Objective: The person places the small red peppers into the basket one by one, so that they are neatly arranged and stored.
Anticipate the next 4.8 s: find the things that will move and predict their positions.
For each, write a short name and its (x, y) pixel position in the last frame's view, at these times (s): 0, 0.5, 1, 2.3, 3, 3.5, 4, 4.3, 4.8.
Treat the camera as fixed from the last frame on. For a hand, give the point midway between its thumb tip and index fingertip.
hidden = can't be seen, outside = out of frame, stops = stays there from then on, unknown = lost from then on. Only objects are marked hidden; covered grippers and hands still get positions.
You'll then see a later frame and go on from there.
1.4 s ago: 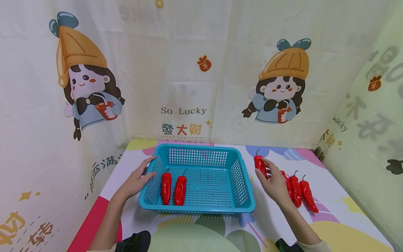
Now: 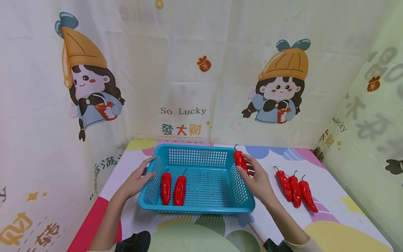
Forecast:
red chili pepper: (241, 163) (231, 165) (224, 169) (207, 182) (202, 183) (189, 189) stops
right hand: (240, 164) (230, 166) (222, 171) (204, 180) (198, 180) (195, 185) (197, 179) (199, 178) (203, 175)

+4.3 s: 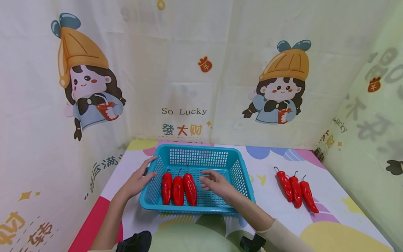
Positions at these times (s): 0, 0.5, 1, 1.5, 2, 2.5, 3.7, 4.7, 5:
right hand: (200, 178) (204, 175) (210, 173) (219, 169) (233, 166) (244, 164) (261, 170) (276, 174) (281, 175)

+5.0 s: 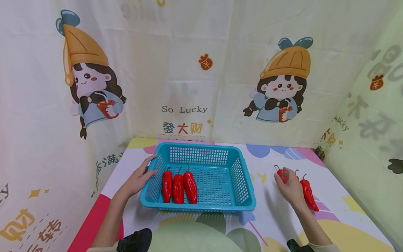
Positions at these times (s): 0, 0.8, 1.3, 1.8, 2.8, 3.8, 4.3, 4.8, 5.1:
red chili pepper: (284, 178) (286, 180) (281, 180) (275, 179) (276, 180) (274, 175) (272, 172) (270, 170) (268, 169)
right hand: (281, 174) (286, 176) (281, 178) (275, 181) (276, 182) (275, 176) (272, 174) (271, 171) (269, 171)

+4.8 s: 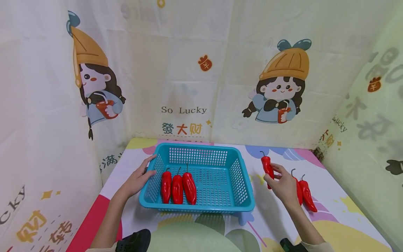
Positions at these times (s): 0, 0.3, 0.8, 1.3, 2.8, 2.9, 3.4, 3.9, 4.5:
red chili pepper: (268, 170) (267, 169) (262, 166) (255, 164) (230, 168) (228, 169) (221, 172) (216, 175) (210, 177)
right hand: (270, 172) (268, 171) (263, 168) (256, 166) (231, 172) (229, 172) (222, 174) (216, 176) (210, 177)

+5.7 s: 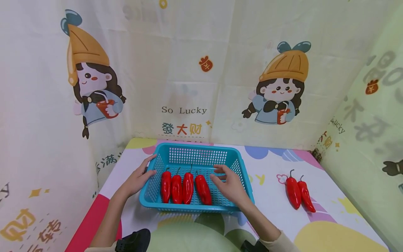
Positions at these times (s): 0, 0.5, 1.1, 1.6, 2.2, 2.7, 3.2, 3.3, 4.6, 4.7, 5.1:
right hand: (212, 173) (222, 170) (237, 166) (248, 165) (262, 168) (273, 170) (280, 175) (281, 176) (293, 186) (293, 187) (290, 189)

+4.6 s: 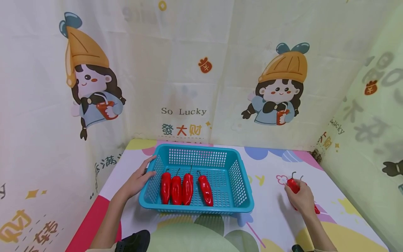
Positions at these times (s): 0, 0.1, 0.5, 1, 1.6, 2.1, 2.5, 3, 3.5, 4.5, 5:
red chili pepper: (293, 189) (293, 189) (289, 190) (289, 189) (285, 186) (280, 181) (275, 178) (268, 173) (262, 169) (235, 168) (223, 174)
right hand: (293, 187) (292, 187) (290, 190) (289, 190) (286, 187) (281, 183) (276, 179) (270, 174) (264, 170) (238, 170) (225, 175)

